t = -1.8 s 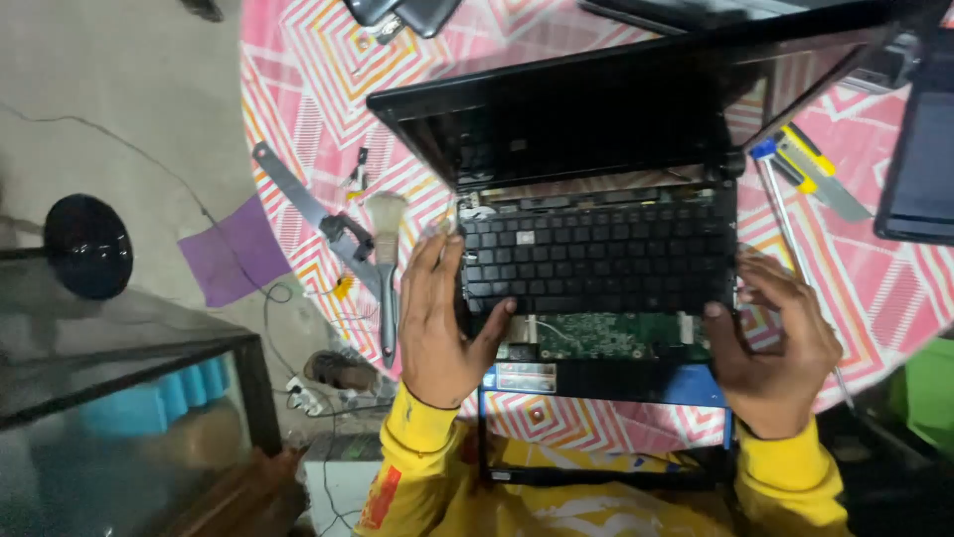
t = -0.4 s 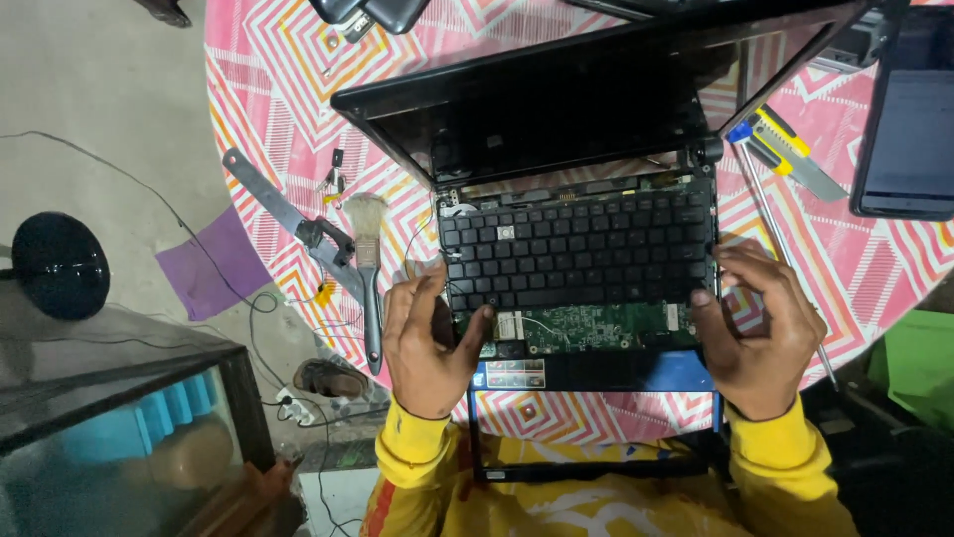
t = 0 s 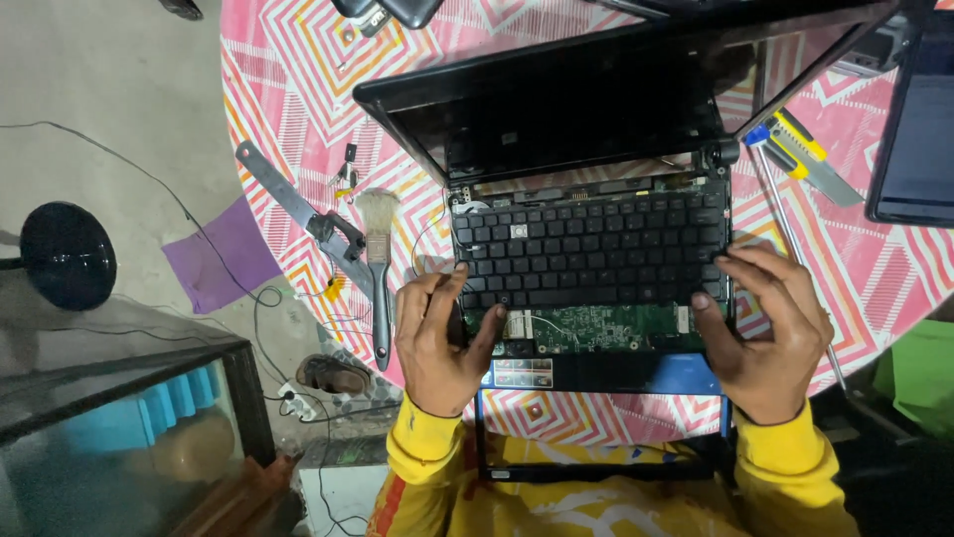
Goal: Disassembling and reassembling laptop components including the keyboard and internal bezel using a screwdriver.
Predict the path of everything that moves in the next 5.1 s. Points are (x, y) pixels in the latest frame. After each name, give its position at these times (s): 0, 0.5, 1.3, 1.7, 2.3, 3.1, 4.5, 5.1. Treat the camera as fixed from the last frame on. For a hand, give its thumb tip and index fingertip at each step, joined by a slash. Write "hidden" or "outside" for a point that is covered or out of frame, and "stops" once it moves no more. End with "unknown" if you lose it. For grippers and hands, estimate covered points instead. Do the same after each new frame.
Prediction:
left hand: (495, 302)/(467, 267) (494, 304)/(464, 275) (496, 299)/(463, 268) (494, 303)/(465, 271) (465, 307)/(463, 270) (477, 304)/(465, 269) stops
right hand: (706, 288)/(722, 262) (709, 284)/(722, 262) (684, 296)/(709, 261) (695, 289)/(713, 265) (700, 296)/(712, 265) (716, 285)/(719, 264) (734, 290)/(729, 272) (730, 292)/(731, 269)

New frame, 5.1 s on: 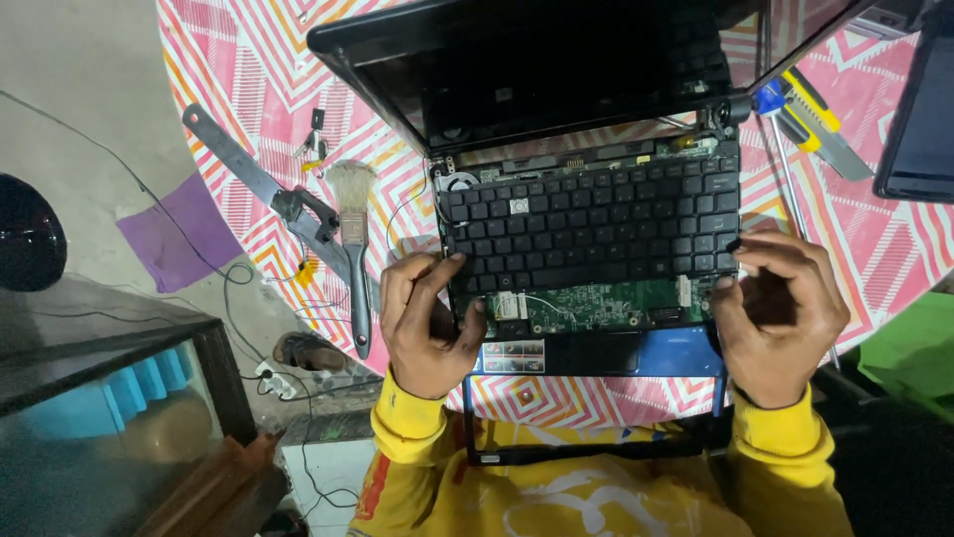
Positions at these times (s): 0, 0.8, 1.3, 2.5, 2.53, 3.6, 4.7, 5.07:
black laptop keyboard: (592, 227) (654, 287) (715, 277) (624, 394) (625, 398) (602, 319) (616, 308) (626, 279)
silver keyboard tray with black frame: hidden (670, 302) (751, 290) (653, 379) (654, 382) hidden hidden hidden
left hand: (468, 296)/(459, 259) (530, 371)/(494, 328) (533, 320)/(489, 261) (511, 329)/(496, 309) (517, 330)/(504, 309) (455, 306)/(453, 336) (470, 301)/(459, 333) (465, 296)/(457, 259)
right hand: (737, 274)/(740, 250) (805, 306)/(786, 271) (874, 395)/(905, 303) (671, 353)/(634, 316) (670, 354)/(630, 315) (755, 331)/(795, 264) (761, 310)/(805, 250) (766, 280)/(806, 239)

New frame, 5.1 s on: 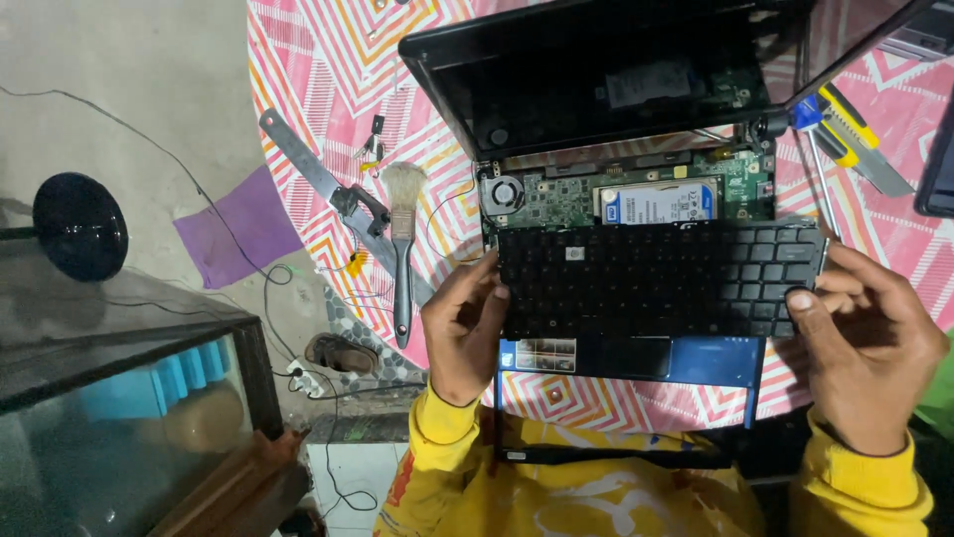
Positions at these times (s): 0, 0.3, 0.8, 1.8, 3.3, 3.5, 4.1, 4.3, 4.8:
black laptop keyboard: (656, 280) (646, 260) (635, 241) (629, 230) (625, 223) (623, 228) (631, 230) (628, 229) (638, 226)
left hand: (501, 289)/(495, 253) (494, 269)/(491, 234) (488, 243)/(487, 210) (513, 255)/(491, 223) (494, 290)/(503, 259) (513, 285)/(508, 260) (599, 287)/(587, 193) (604, 295)/(609, 183) (622, 282)/(616, 170)
right hand: (796, 289)/(837, 250) (785, 270)/(819, 222) (770, 245)/(805, 202) (741, 254)/(777, 221) (756, 262)/(751, 233) (781, 276)/(780, 243) (712, 318)/(715, 301) (704, 325)/(704, 313) (730, 303)/(744, 284)

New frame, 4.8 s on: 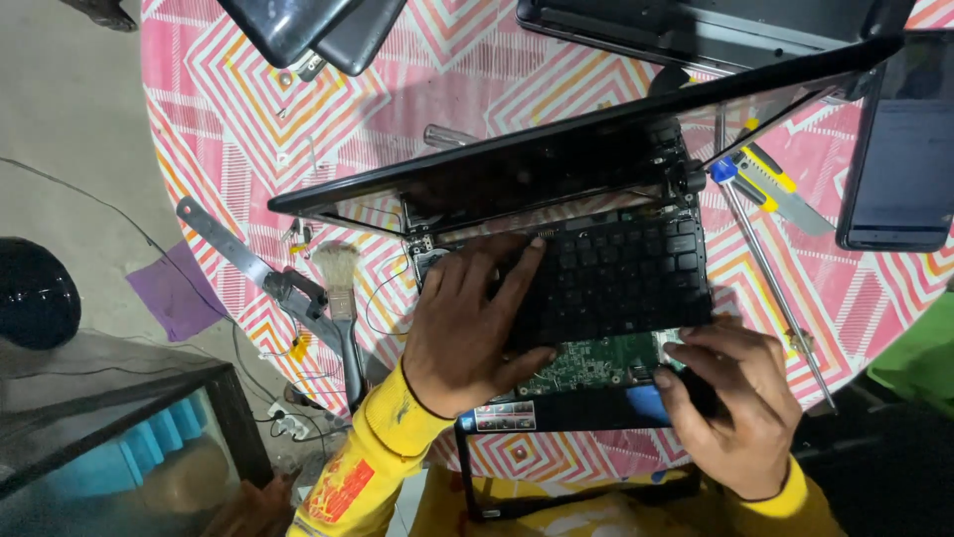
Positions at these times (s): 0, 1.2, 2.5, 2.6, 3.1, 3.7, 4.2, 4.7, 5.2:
black laptop keyboard: (574, 286) (608, 465) (583, 438) stops
silver keyboard tray with black frame: hidden (551, 288) (558, 287) (560, 290) (567, 285) (561, 287) (566, 296) (594, 321) (593, 323)
left hand: (561, 353)/(539, 244) (522, 363)/(529, 319) (559, 344)/(565, 302) (559, 344)/(569, 302) (553, 339)/(562, 305) (526, 335)/(496, 286) (441, 299)/(414, 279) (463, 349)/(457, 340) (464, 339)/(467, 340)
right hand: (666, 367)/(677, 348) (724, 421)/(720, 385) (641, 348)/(647, 322) (635, 331)/(642, 295) (632, 311)/(632, 291) (631, 305)/(633, 287) (658, 300)/(695, 260) (742, 269)/(763, 257) (735, 271)/(753, 252)

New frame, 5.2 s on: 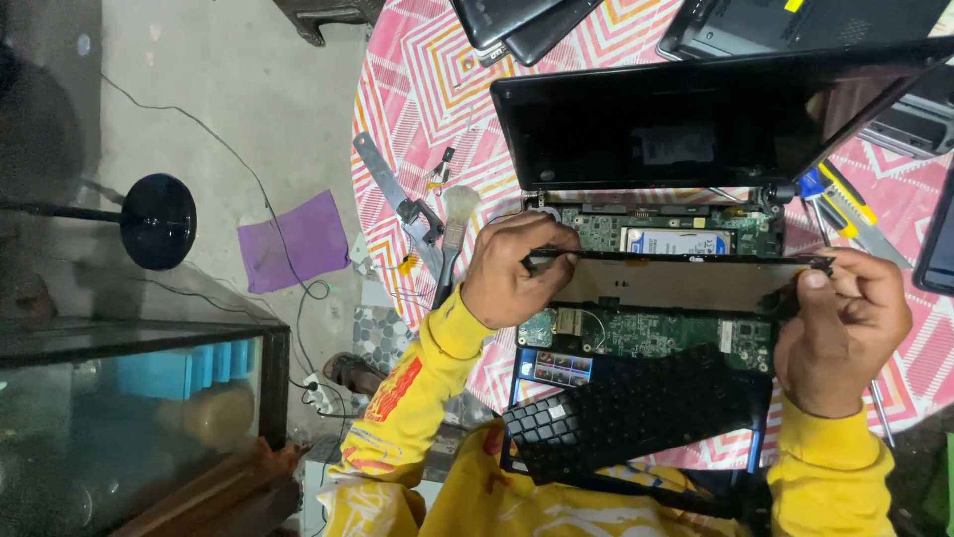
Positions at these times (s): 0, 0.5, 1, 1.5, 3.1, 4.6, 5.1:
silver keyboard tray with black frame: (674, 285) (674, 275) (676, 278) (682, 302) (665, 279) (644, 262) (643, 265)
left hand: (571, 251)/(574, 251) (579, 238)/(581, 238) (582, 248)/(583, 242) (568, 268)/(582, 267) (535, 250)/(525, 224) (508, 278)/(508, 267) (504, 299)/(505, 290)
right hand: (813, 270)/(832, 258) (814, 260)/(836, 253) (817, 263)/(840, 255) (840, 307)/(857, 304) (794, 272)/(829, 246) (764, 253)/(772, 256) (755, 249)/(769, 247)

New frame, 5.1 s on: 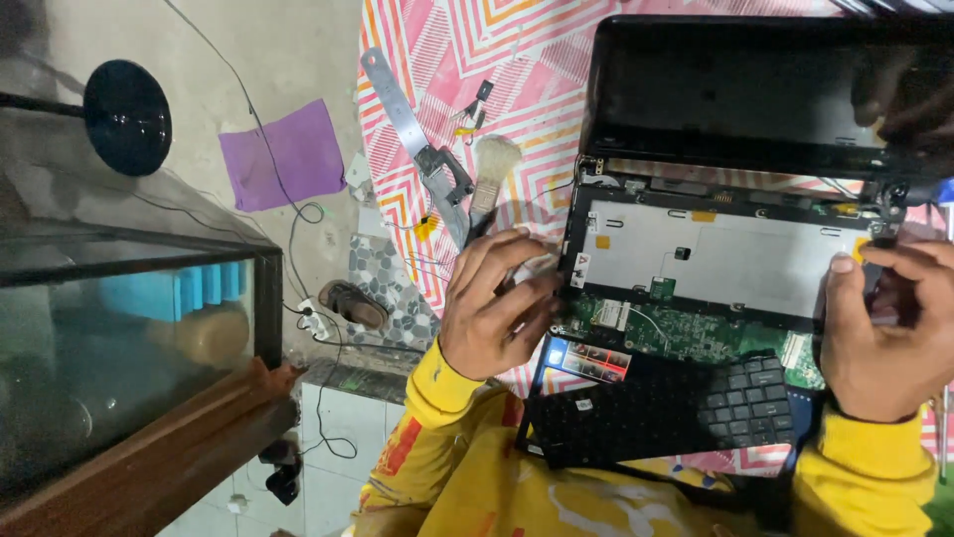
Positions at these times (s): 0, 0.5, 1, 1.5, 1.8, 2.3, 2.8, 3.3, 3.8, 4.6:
silver keyboard tray with black frame: (718, 263) (715, 256) (720, 243) (718, 244) (718, 242) (719, 243) (721, 239) (720, 240) (720, 242) (720, 262)
left hand: (552, 298)/(554, 288) (574, 273)/(564, 256) (644, 247)/(627, 225) (644, 234)/(626, 226) (645, 235)/(628, 225) (655, 249)/(656, 206) (646, 241)/(659, 208) (649, 237)/(661, 206) (648, 241)/(661, 208) (642, 272)/(688, 242)
right hand: (852, 252)/(872, 252) (828, 261)/(864, 244) (811, 263)/(849, 242) (808, 264)/(849, 247) (811, 260)/(849, 242) (818, 259)/(846, 241) (810, 257)/(835, 242) (806, 260)/(837, 240) (808, 264)/(834, 247) (832, 283)/(849, 257)

